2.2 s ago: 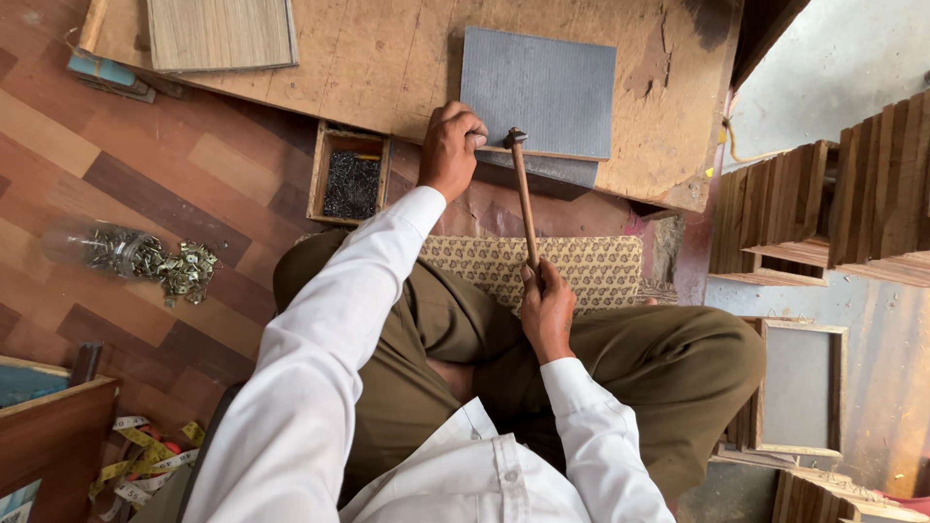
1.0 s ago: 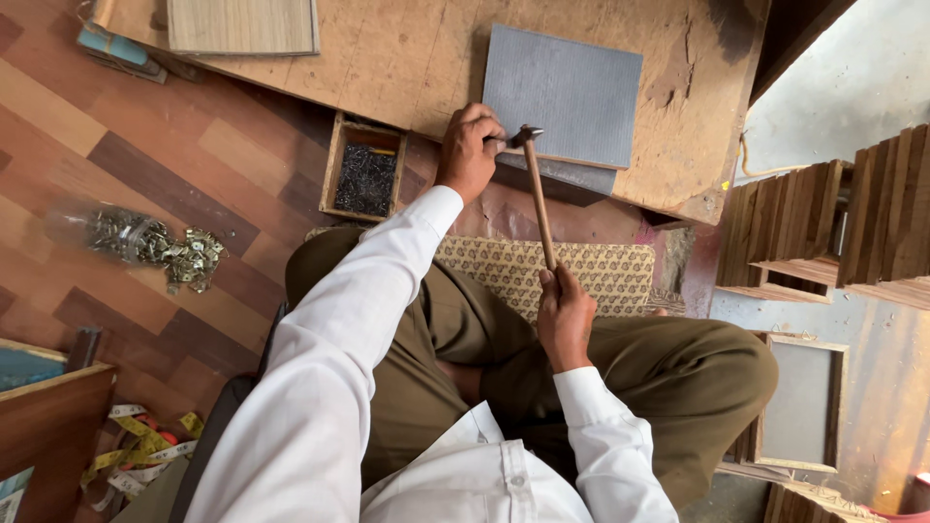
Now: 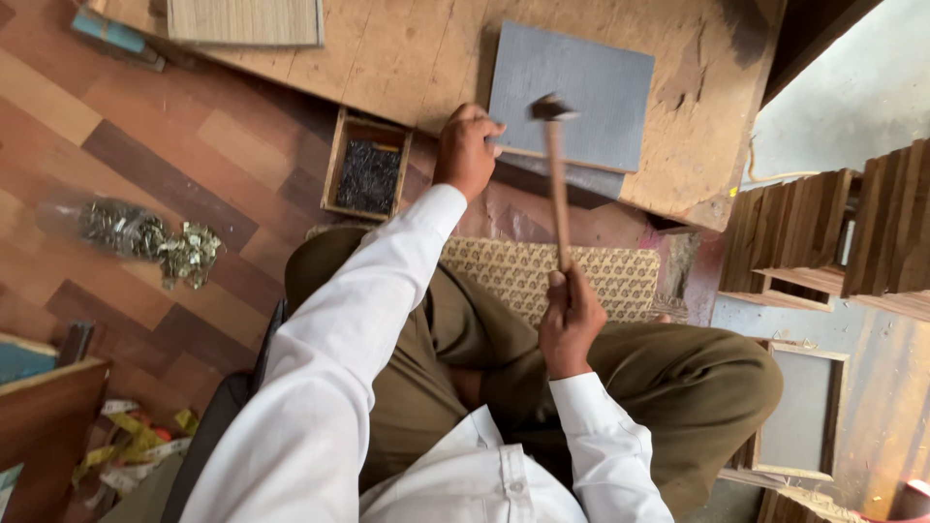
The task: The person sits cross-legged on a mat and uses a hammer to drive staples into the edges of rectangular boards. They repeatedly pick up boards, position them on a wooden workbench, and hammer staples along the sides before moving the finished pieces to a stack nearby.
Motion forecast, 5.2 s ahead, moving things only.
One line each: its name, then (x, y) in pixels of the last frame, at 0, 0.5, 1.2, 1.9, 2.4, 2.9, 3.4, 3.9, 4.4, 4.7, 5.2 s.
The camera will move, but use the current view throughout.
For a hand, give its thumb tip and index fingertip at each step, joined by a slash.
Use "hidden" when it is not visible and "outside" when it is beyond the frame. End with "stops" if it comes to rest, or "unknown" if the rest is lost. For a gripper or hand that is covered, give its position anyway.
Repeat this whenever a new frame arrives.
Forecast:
wooden-handled hammer: (558, 189) (541, 206) (595, 291) stops
wooden frame with grey backing board: (571, 96) (568, 98) (567, 160) (530, 161) (546, 121) (547, 111) (547, 107) (542, 109) (537, 112) stops
left hand: (494, 145)/(502, 130) (495, 149)/(499, 131) (511, 225)/(511, 207) (449, 152)/(436, 137) (463, 145)/(458, 132) (467, 135)/(461, 136) (468, 131)/(464, 133) (368, 183)/(375, 179) (365, 193)/(375, 187) (367, 186)/(368, 186) (383, 136)/(386, 137)
right hand: (559, 275)/(569, 260) (551, 278)/(555, 270) (550, 246)/(546, 234) (598, 232)/(614, 212) (606, 205)/(614, 177) (610, 180)/(616, 171) (603, 168)/(615, 166) (600, 169)/(610, 165) (592, 169)/(602, 168) stops

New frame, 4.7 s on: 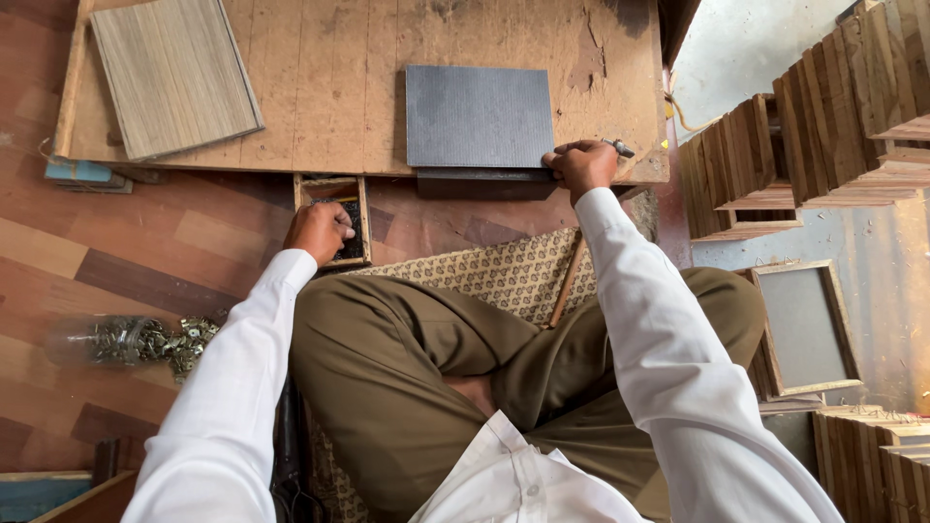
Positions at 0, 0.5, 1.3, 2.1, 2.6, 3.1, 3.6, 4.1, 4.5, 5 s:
wooden-handled hammer: (578, 251) (578, 251) (578, 251) (623, 218) (587, 222) (605, 199) (620, 189) (583, 214) (569, 213) (555, 214)
wooden frame with grey backing board: (480, 116) (478, 120) (482, 121) (487, 121) (486, 117) (486, 115) (487, 114) (488, 113) (490, 118) (518, 115)
left hand: (348, 228)/(349, 227) (349, 176)/(351, 177) (538, 155)/(543, 155) (551, 160)/(551, 159) (543, 155)/(548, 155) (531, 148)/(541, 143) (526, 142)/(540, 131) (526, 143)/(541, 129) (457, 170)/(452, 148) (399, 193)/(396, 185)
right hand: (545, 151)/(554, 149) (546, 152)/(553, 151) (574, 168)/(590, 159) (609, 294)/(607, 287) (600, 290)/(607, 275) (612, 285)/(622, 266) (619, 278)/(630, 259) (603, 281)/(609, 268) (589, 282)/(596, 265) (575, 279)/(580, 262)

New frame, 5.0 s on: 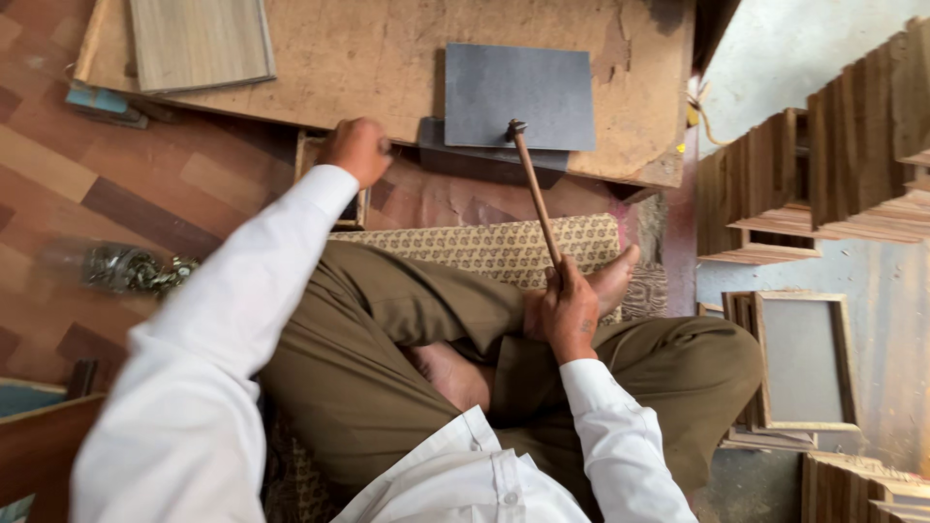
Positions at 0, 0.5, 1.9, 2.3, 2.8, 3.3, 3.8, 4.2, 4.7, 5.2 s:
wooden-handled hammer: (536, 198) (534, 194) (534, 197) (532, 195) (517, 187) (509, 180) (509, 177) (532, 159) (514, 181) (602, 182)
left hand: (385, 158)/(382, 150) (335, 196)/(343, 196) (466, 125)/(470, 125) (464, 129)/(468, 126) (469, 133)/(469, 131) (471, 131)/(469, 130) (452, 130)/(465, 100) (456, 131)/(465, 98) (457, 126)/(464, 94) (450, 112)/(441, 95)
right hand: (551, 270)/(559, 253) (553, 270)/(563, 255) (558, 270)/(565, 259) (551, 270)/(560, 261) (538, 266)/(548, 250) (536, 260)/(546, 242) (548, 253)/(555, 234) (560, 255)/(566, 236) (553, 252)/(583, 232) (592, 253)/(579, 248)

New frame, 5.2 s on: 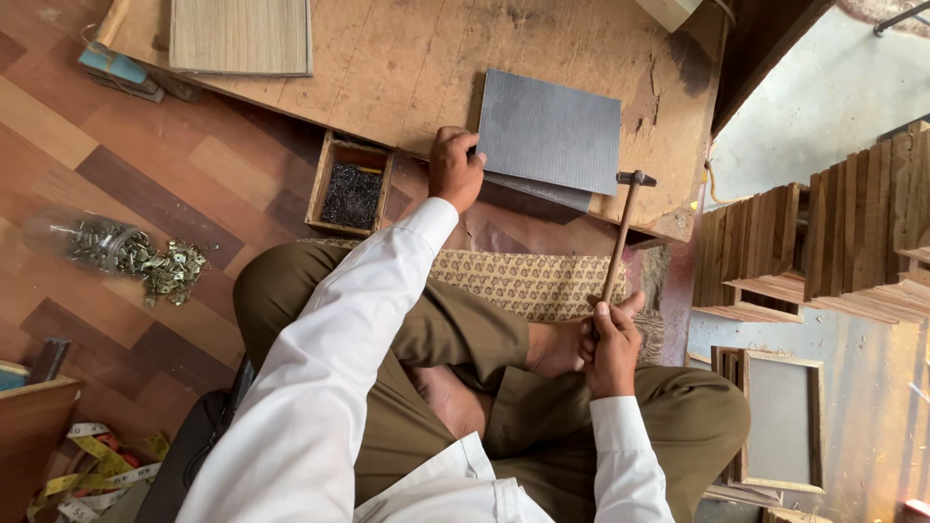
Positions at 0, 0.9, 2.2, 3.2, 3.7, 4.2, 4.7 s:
wooden-handled hammer: (622, 238) (616, 244) (600, 241) (600, 250) stops
wooden frame with grey backing board: (548, 132) (518, 123) (513, 121) (511, 123) (516, 133) stops
small metal triangle hanger: hidden hidden (180, 294) (527, 238) (517, 210) stops
left hand: (484, 148)/(478, 130) (513, 172)/(516, 188) (158, 287)/(152, 286) (475, 185)/(474, 185) (499, 202)/(505, 204) (500, 208)/(503, 211) (500, 212)/(502, 214)
right hand: (603, 304)/(589, 297) (598, 302)/(586, 298) (569, 305)/(578, 294) (531, 241)/(529, 235) (524, 212)/(517, 212) (525, 215)/(520, 216) (524, 219)/(513, 221)

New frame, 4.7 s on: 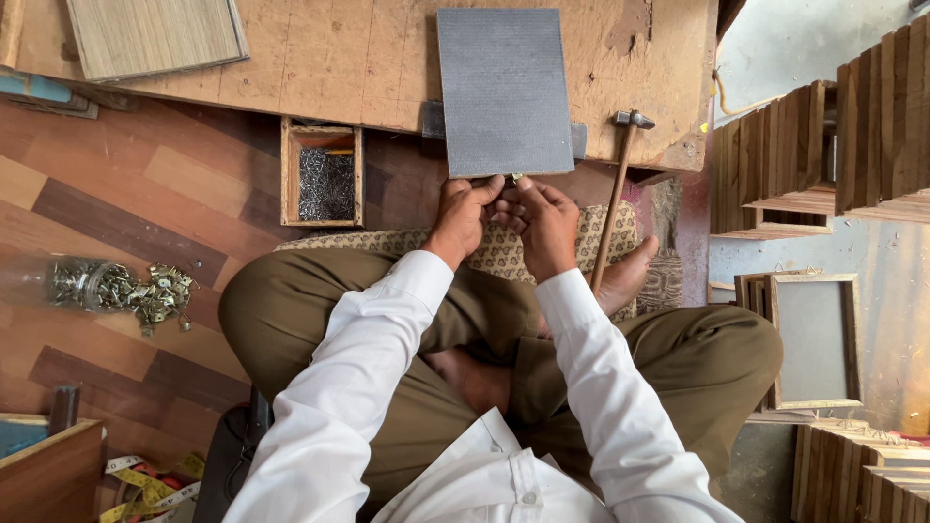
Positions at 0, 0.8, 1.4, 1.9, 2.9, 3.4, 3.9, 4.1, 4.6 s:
wooden frame with grey backing board: (504, 92) (506, 91) (506, 94) (508, 93) (509, 58) (517, 57) stops
small metal triangle hanger: (517, 177) (519, 178) (516, 177) (514, 175) (513, 139) stops
left hand: (498, 176)/(501, 177) (503, 177)/(506, 176) (501, 177)/(503, 176) (499, 175)/(502, 175) (494, 138)/(493, 153) (343, 185)/(345, 182) (335, 188)/(345, 186) (343, 179)/(348, 179) (387, 135)/(390, 139)
right hand: (525, 180)/(514, 184) (521, 179)/(513, 178) (520, 178)/(511, 176) (519, 177)/(511, 176) (588, 260)/(615, 242) (596, 277)/(615, 254) stops

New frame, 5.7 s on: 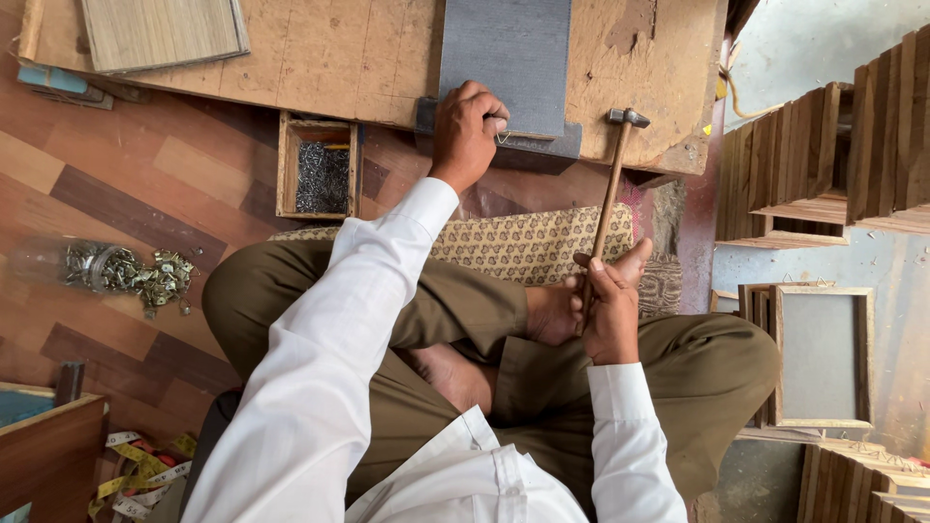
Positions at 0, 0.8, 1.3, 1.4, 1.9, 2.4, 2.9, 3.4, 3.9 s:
wooden-handled hammer: (610, 196) (558, 187) (587, 175) (542, 191) (606, 167) (604, 199) (602, 204) (552, 270) (588, 200)
wooden frame with grey backing board: (504, 61) (501, 63) (502, 62) (502, 60) (502, 67) (496, 55) (546, 78) (520, 155) (483, 48)
small metal triangle hanger: (503, 135) (504, 134) (503, 134) (503, 134) (503, 134) (503, 135) outside (435, 85) hidden
left hand: (501, 120)/(499, 121) (500, 122)/(500, 122) (481, 112)/(491, 106) (481, 112)/(491, 107) (478, 111)/(488, 100) (496, 145)/(497, 127) outside (415, 88)/(420, 90) (316, 193)/(328, 190)
right hand: (596, 262)/(580, 258) (567, 276)/(578, 258) (573, 273)/(585, 254) (564, 270)/(573, 252) (578, 269)/(589, 251) (588, 269)/(574, 264) (610, 252)/(622, 228) (603, 239)/(580, 237) (525, 114)/(524, 90)

